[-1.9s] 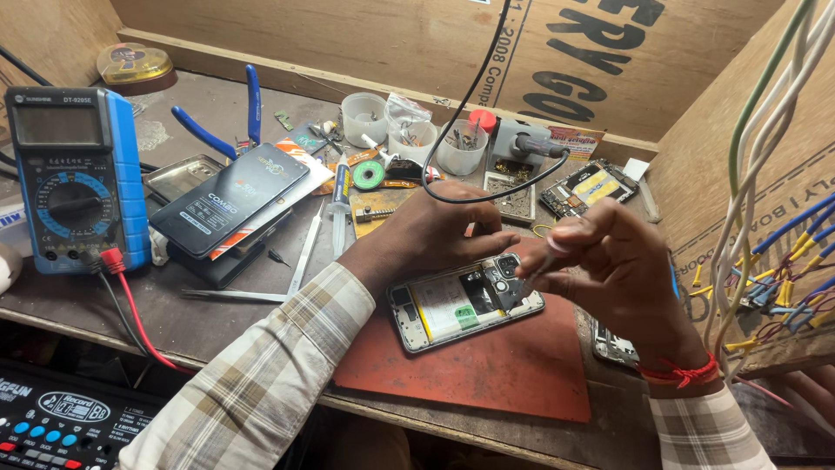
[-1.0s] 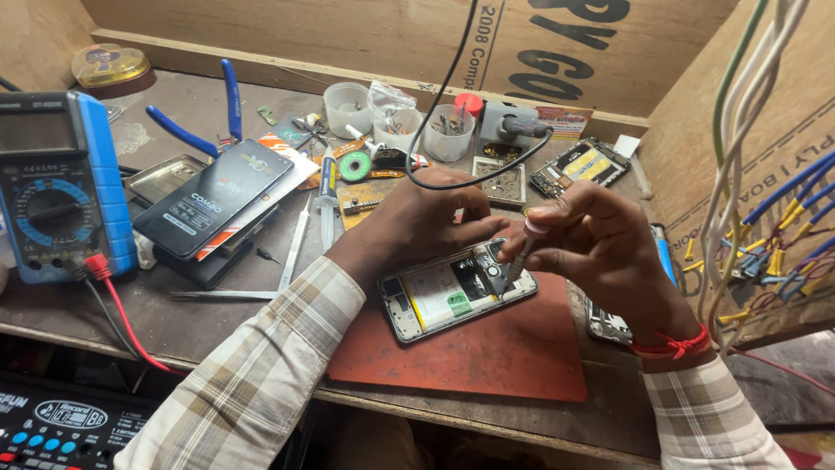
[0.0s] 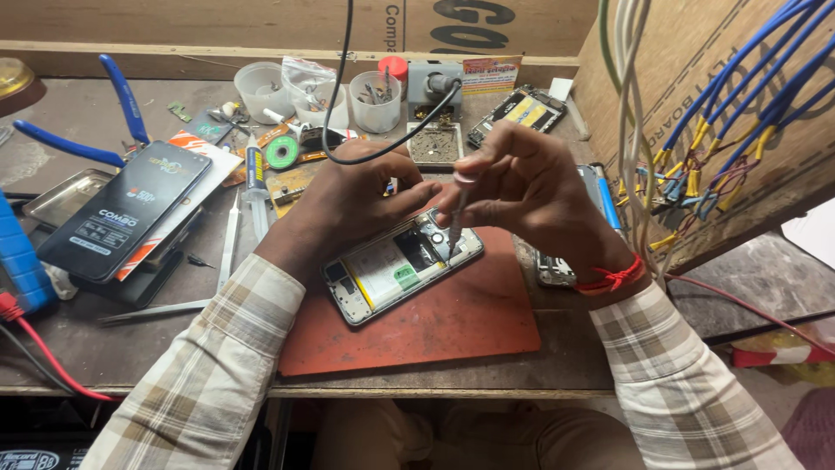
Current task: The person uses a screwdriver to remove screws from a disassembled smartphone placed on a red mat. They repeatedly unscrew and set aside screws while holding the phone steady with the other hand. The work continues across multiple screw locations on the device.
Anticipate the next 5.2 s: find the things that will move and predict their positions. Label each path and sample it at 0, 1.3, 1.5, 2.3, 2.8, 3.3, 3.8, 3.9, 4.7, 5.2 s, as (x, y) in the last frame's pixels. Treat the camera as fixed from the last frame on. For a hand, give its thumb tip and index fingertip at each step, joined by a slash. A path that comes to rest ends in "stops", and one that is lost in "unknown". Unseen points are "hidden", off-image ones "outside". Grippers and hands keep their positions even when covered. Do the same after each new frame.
small precision screwdriver: (458, 215) (620, 277) (646, 281) (587, 188) (572, 195) (587, 181) (584, 190) (588, 187) (522, 182) (502, 161)
left hand: (432, 190)/(414, 189) (436, 184)/(407, 184) (442, 182)/(415, 181) (440, 181)/(414, 182) (437, 186)/(412, 186) (438, 182)/(416, 180) (440, 185)/(417, 180) (438, 186)/(416, 181) (453, 196)/(455, 172) (452, 183)/(451, 172)
right hand: (464, 213)/(467, 175) (572, 278)/(583, 266) (609, 273)/(610, 246) (577, 192)/(571, 187) (573, 198)/(564, 197) (574, 181)/(578, 182) (589, 200)/(577, 193) (587, 197)/(578, 192) (489, 189)/(490, 190) (468, 167)/(464, 182)

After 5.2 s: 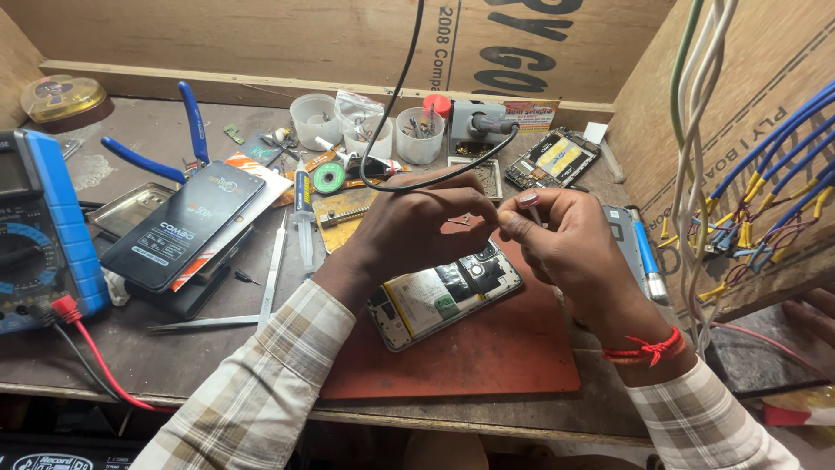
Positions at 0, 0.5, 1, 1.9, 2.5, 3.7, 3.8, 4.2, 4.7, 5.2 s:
small precision screwdriver: (534, 211) (524, 207) (524, 201) (544, 202) (527, 197) (497, 203) (501, 200) stops
left hand: (490, 228)/(490, 219) (480, 216)/(469, 207) (476, 204)/(465, 197) (454, 244)/(452, 235) (453, 238)/(452, 228) (449, 243)/(462, 228) (452, 241)/(462, 227) (451, 243)/(462, 227) (455, 241)/(466, 226) (461, 241)/(471, 226)
right hand: (503, 215)/(498, 227) (500, 219)/(484, 215) (508, 207)/(483, 200) (537, 177)/(506, 186) (530, 172)/(517, 153) (513, 183)/(532, 164) (518, 179)/(537, 160) stops

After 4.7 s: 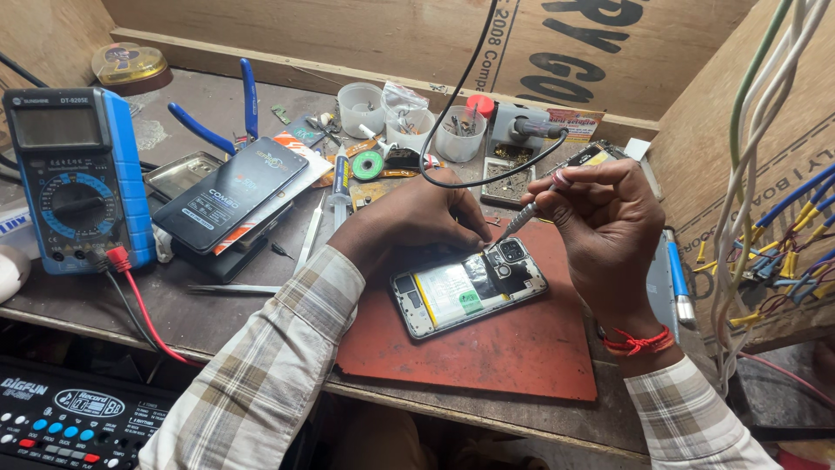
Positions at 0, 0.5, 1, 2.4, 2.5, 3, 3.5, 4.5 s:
small precision screwdriver: (527, 213) (528, 214) (522, 212) (526, 215) (524, 210) (533, 210) (520, 213) (594, 234)
right hand: (547, 193)/(570, 176) (546, 193)/(570, 177) (526, 208)/(556, 176) (520, 219)/(552, 184) (523, 219)/(553, 185) (520, 220)/(558, 182) (519, 223)/(548, 184) (569, 239)/(573, 219)

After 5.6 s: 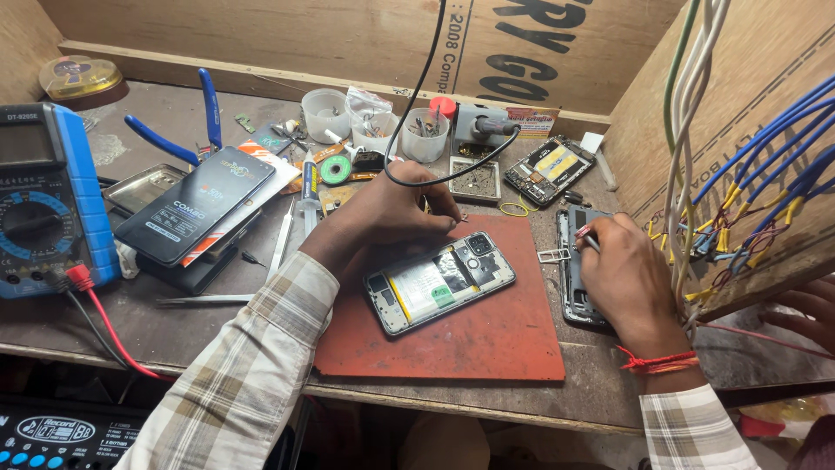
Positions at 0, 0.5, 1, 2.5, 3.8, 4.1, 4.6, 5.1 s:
small precision screwdriver: (591, 242) (593, 240) (590, 240) (516, 204) (550, 179) stops
left hand: (448, 225)/(454, 216) (451, 226)/(455, 220) (448, 226)/(454, 217) (480, 219)/(484, 213) (467, 264)/(471, 256) stops
right hand: (588, 242)/(590, 234) (584, 242)/(590, 237) (587, 245)/(591, 235) (494, 210)/(507, 199) (539, 179)/(536, 167) stops

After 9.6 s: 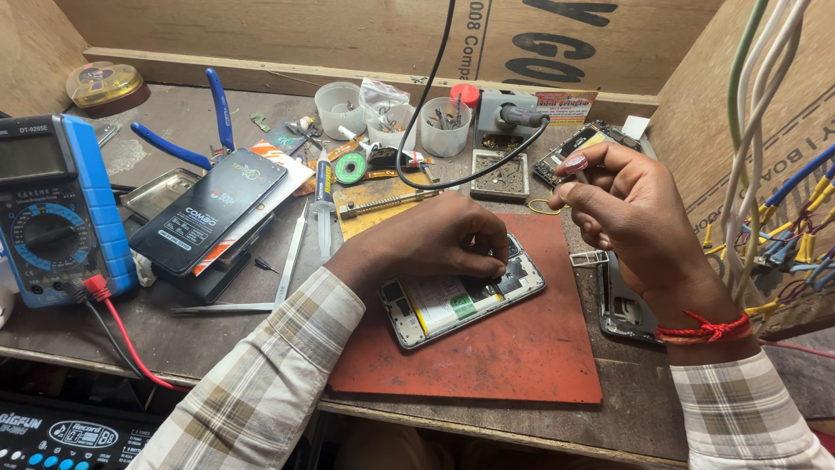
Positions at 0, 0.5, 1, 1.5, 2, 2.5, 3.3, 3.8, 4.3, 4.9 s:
small precision screwdriver: (581, 183) (580, 182) (580, 184) (575, 194) (561, 203) (549, 191) (527, 208) (526, 212) (521, 221) (528, 226)
left hand: (498, 272)/(500, 262) (495, 274)/(498, 265) (497, 274)/(498, 264) (490, 262)/(483, 249) (486, 260)/(480, 239) stops
right hand: (566, 187)/(563, 171) (566, 188)/(563, 170) (570, 185)/(563, 169) (569, 176)/(586, 143) (559, 185)/(555, 148) (549, 186)/(571, 136) (523, 218)/(549, 159) (523, 225)/(547, 162) (520, 234)/(536, 183) (531, 233)/(550, 191)

